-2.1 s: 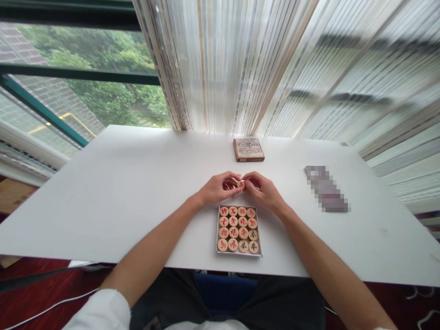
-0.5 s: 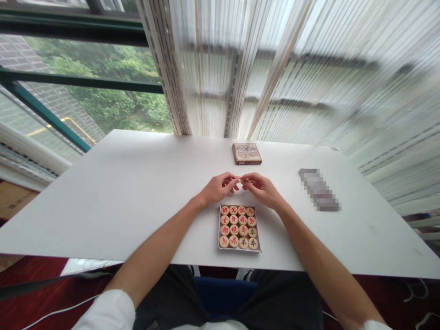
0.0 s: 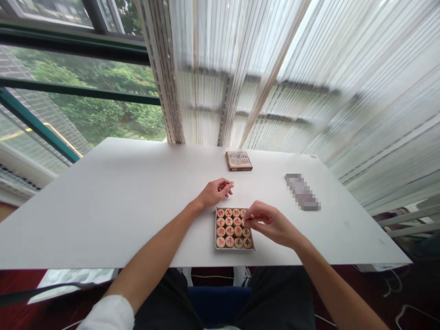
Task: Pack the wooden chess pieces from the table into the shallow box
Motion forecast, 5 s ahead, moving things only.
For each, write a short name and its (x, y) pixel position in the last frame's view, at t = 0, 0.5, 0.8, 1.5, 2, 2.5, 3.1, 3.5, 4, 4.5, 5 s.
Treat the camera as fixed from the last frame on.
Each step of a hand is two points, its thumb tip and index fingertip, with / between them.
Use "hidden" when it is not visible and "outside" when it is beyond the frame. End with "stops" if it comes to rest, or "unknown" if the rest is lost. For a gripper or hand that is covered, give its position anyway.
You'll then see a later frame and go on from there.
round wooden chess piece with red character: (247, 222) (241, 240) stops
left hand: (234, 186)/(233, 188) (234, 186)/(233, 188) (234, 186)/(233, 188) (229, 181)/(229, 182) (227, 188)/(227, 182) (226, 188)/(227, 181) (236, 194)/(234, 186) (236, 193)/(235, 186) (235, 191)/(237, 183) (235, 195)/(237, 186) (236, 195)/(237, 187)
right hand: (246, 223)/(246, 221) (245, 238)/(240, 236) (242, 239)/(241, 241) (247, 208)/(247, 212) (233, 185)/(231, 182) (233, 190)/(232, 184) (235, 188)/(236, 188) (237, 188)/(235, 187) (237, 189)/(236, 185) (236, 189)/(236, 188) (238, 187)/(236, 189)

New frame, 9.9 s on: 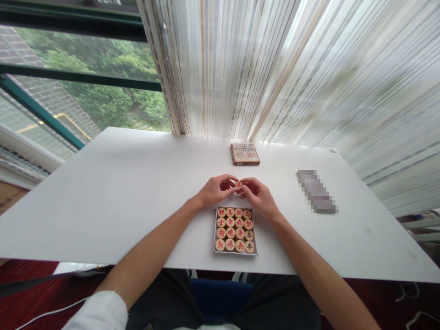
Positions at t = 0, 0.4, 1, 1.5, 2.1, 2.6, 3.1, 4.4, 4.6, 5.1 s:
round wooden chess piece with red character: (239, 185) (239, 183) (237, 186) (249, 184) (250, 236) stops
left hand: (240, 190)/(240, 182) (239, 189)/(239, 181) (240, 189)/(238, 187) (238, 184)/(239, 185) (237, 185)/(238, 185) (237, 184)/(238, 185) (230, 175)/(230, 176) (233, 183)/(233, 180) stops
right hand: (242, 186)/(239, 183) (240, 189)/(240, 182) (235, 193)/(237, 186) (247, 184)/(246, 181) (249, 232)/(251, 234) (252, 232)/(251, 234) (250, 232)/(251, 227) (236, 185)/(236, 180) (235, 186)/(236, 179) (236, 181)/(236, 178)

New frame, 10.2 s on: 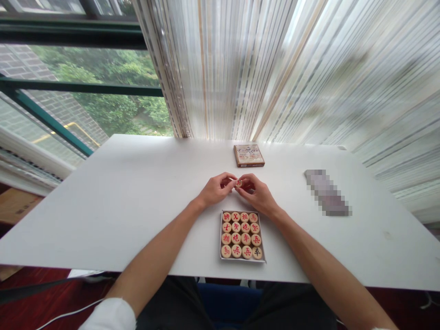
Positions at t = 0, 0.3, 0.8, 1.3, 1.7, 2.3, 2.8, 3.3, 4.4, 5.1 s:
left hand: (237, 182)/(238, 180) (238, 183)/(238, 180) (240, 191)/(239, 183) (241, 190)/(240, 182) (239, 187)/(239, 179) (240, 187)/(238, 182) (238, 183)/(237, 182) (237, 184)/(237, 179) (239, 188)/(239, 181) (241, 189)/(240, 182)

